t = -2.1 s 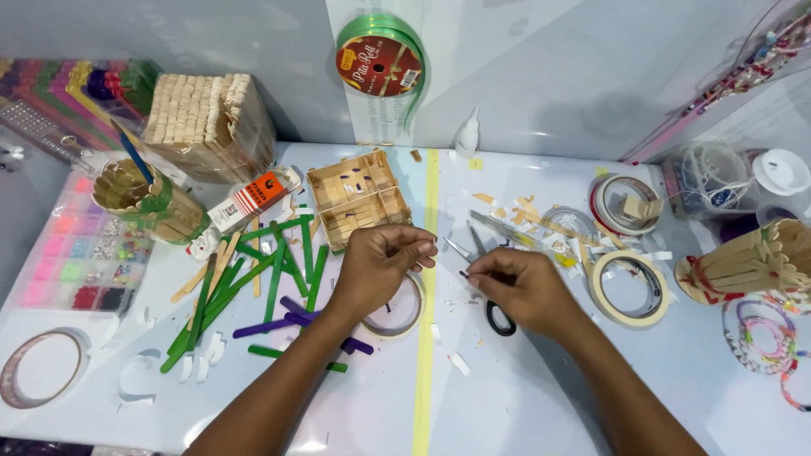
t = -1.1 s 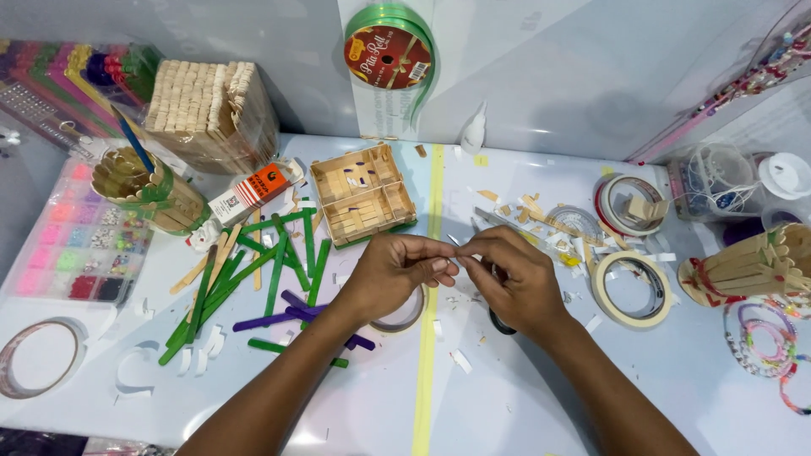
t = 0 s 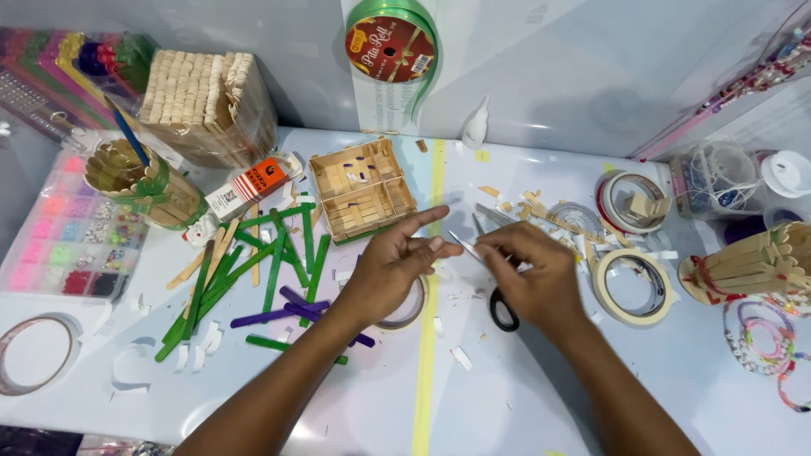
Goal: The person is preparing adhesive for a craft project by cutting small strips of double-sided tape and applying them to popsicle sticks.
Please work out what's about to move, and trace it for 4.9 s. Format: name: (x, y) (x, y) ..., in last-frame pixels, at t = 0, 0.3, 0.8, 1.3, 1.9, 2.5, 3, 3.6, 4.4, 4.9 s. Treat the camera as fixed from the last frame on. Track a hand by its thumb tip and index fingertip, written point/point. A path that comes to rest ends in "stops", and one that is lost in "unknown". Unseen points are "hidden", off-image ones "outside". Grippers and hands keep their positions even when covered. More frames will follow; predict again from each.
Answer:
black-handled scissors: (492, 263) (492, 263) (492, 263) (492, 263) (492, 263) (492, 263) (492, 263) (492, 263) (494, 268) (518, 245)
small purple stick piece with tape: hidden hidden hidden hidden hidden hidden (471, 268) (471, 269) (445, 241) (453, 245)
left hand: (440, 242)/(446, 210) (411, 222)/(424, 215) (416, 248)/(433, 245) (431, 271)/(435, 256) (439, 270)/(436, 276) (435, 255)/(445, 244) (458, 271)/(480, 242) (461, 279)/(469, 275) (433, 241)/(440, 236) (442, 247)/(447, 243)
right hand: (479, 247)/(475, 243) (572, 264)/(560, 256) (590, 263)/(580, 257) (599, 258)/(578, 260) (591, 260)/(585, 265) (565, 270)/(558, 259) (481, 276)/(474, 268) (483, 270)/(475, 268) (506, 307)/(507, 270) (490, 274)/(495, 251)

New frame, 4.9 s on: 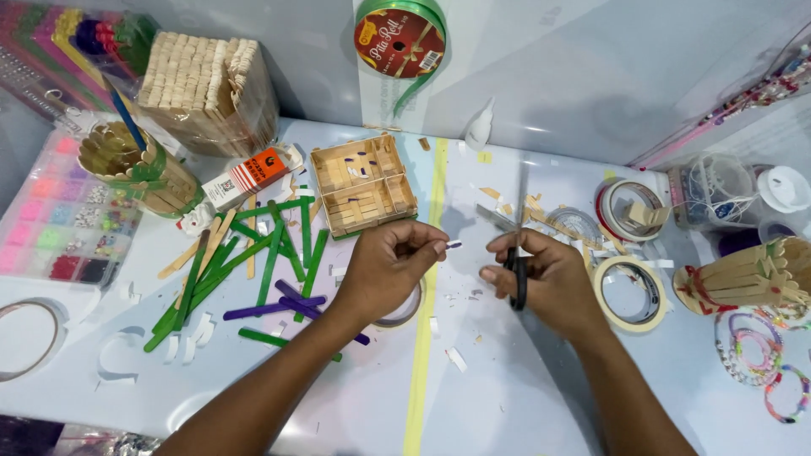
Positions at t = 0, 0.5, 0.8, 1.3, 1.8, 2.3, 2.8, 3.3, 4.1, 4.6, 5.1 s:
black-handled scissors: (517, 247) (520, 244) (522, 244) (526, 242) (525, 238) (464, 276) (461, 272) (460, 271) (465, 273) (462, 267) (466, 275)
small purple stick piece with tape: (452, 244) (472, 262) (473, 267) (473, 267) (463, 250) (447, 233) (454, 241) (452, 240) (451, 243) (451, 236) (454, 244)
left hand: (442, 245)/(447, 241) (458, 265)/(465, 256) (460, 270)/(468, 269) (460, 262)/(467, 269) (452, 252)/(458, 254) (439, 234)/(443, 236) (445, 242)/(449, 245) (443, 243)/(448, 245) (444, 246)/(447, 246) (444, 237)/(448, 235) (450, 246)/(452, 247)
right hand: (488, 275)/(493, 252) (475, 268)/(499, 260) (479, 271)/(503, 264) (480, 270)/(508, 262) (483, 265)/(498, 246) (445, 310)/(443, 291) stops

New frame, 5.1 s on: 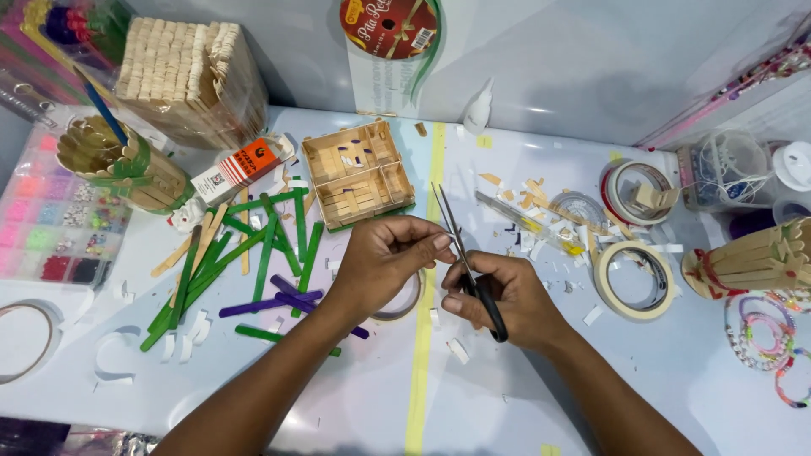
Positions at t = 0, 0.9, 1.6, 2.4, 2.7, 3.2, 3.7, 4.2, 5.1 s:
left hand: (448, 238)/(451, 238) (441, 242)/(446, 243) (435, 250)/(438, 247) (443, 244)/(443, 239) (440, 247)/(443, 241) (440, 247)/(445, 239) (438, 250)/(443, 242) (438, 252)/(444, 247) (442, 246)/(446, 235)
right hand: (444, 303)/(442, 289) (443, 309)/(447, 291) (449, 319)/(451, 305) (440, 308)/(445, 290) (448, 312)/(446, 294) (441, 309)/(443, 292) (440, 309)/(441, 291) (438, 313)/(442, 294) (445, 301)/(448, 285)

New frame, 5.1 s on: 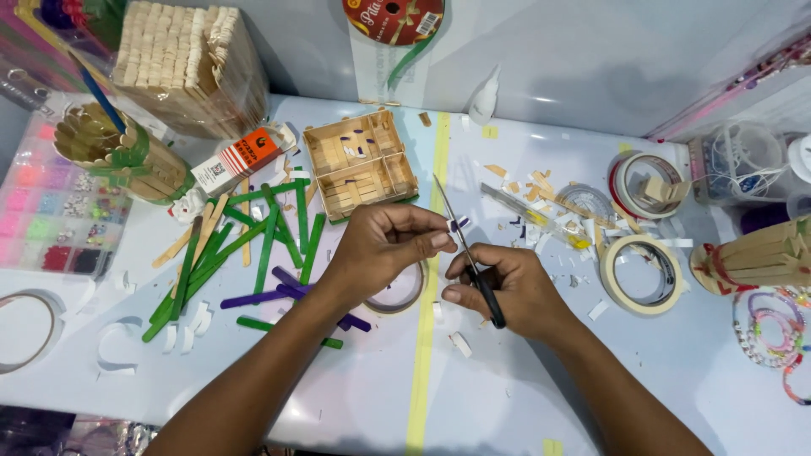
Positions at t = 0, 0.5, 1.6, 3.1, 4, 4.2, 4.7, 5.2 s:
small purple stick piece with tape: (459, 224) (454, 231) (450, 239) (456, 227) stops
right hand: (448, 295)/(451, 278) (443, 301)/(449, 284) (448, 313)/(453, 296) (439, 298)/(443, 281) (439, 298)/(443, 280) (444, 298)/(448, 281) stops

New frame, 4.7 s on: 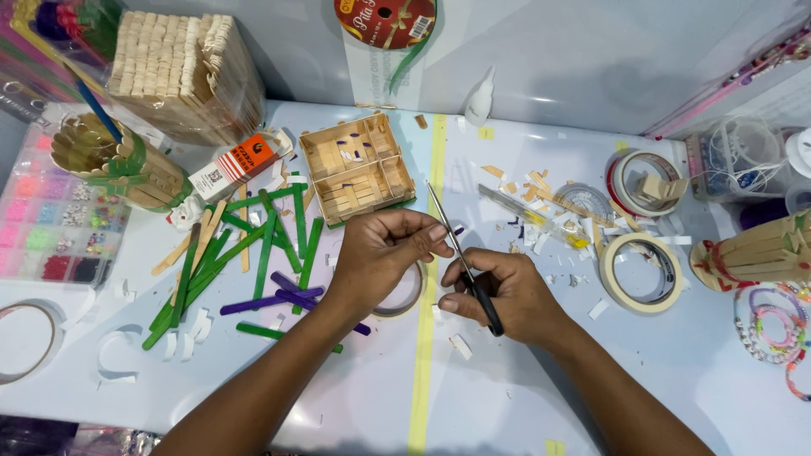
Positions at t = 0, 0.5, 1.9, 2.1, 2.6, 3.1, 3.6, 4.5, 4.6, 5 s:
small purple stick piece with tape: (456, 232) (454, 231) (448, 240) (449, 240) (450, 241) (446, 245) (445, 244) hidden hidden hidden
left hand: (443, 229)/(444, 229) (441, 229)/(445, 228) (436, 240)/(440, 239) (437, 241)/(441, 240) (435, 240)/(439, 239) (431, 248)/(435, 245) (428, 249)/(434, 242) (343, 156)/(341, 156) (341, 159)/(340, 160) (440, 234)/(448, 207)
right hand: (443, 303)/(447, 285) (444, 303)/(447, 283) (445, 310)/(448, 291) (444, 311)/(448, 291) (444, 312)/(447, 292) (446, 316)/(448, 296) (447, 316)/(448, 298) (460, 286)/(466, 261) (466, 277)/(475, 256) (489, 276)/(479, 246)

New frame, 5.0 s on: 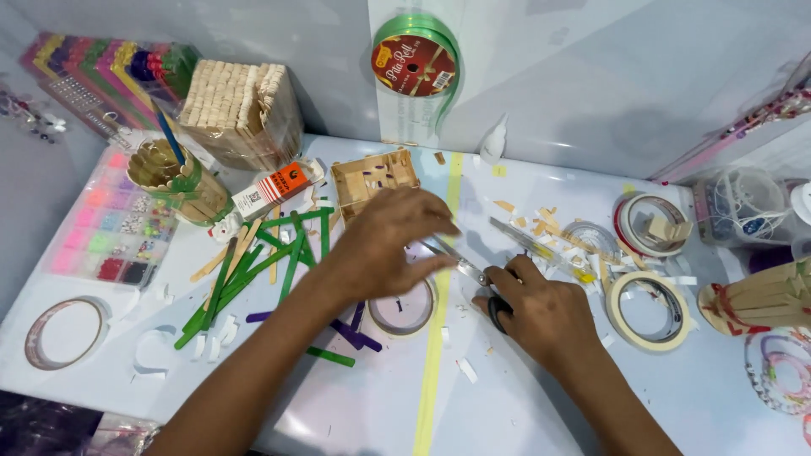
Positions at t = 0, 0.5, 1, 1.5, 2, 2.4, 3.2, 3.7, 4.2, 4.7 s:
black-handled scissors: (480, 277) (482, 280) (491, 276) (487, 267) (471, 260) (452, 254) (471, 272) (481, 294) (484, 297) (440, 249)
left hand: (451, 257)/(460, 234) (463, 269)/(466, 266) (452, 245)/(458, 241) (428, 227)/(434, 224) (479, 277)/(483, 274) (464, 264)/(469, 259) (477, 285)/(486, 284) (484, 308)/(489, 313) (489, 313)/(496, 314) (451, 255)/(457, 252)
right hand: (498, 303)/(489, 274) (505, 307)/(492, 274) (510, 307)/(499, 271) (475, 298)/(503, 266) (474, 296)/(495, 262) (447, 305)/(466, 247) (495, 272)/(490, 263) (487, 276)/(476, 269) (509, 261)/(500, 263) (566, 246)/(568, 236)

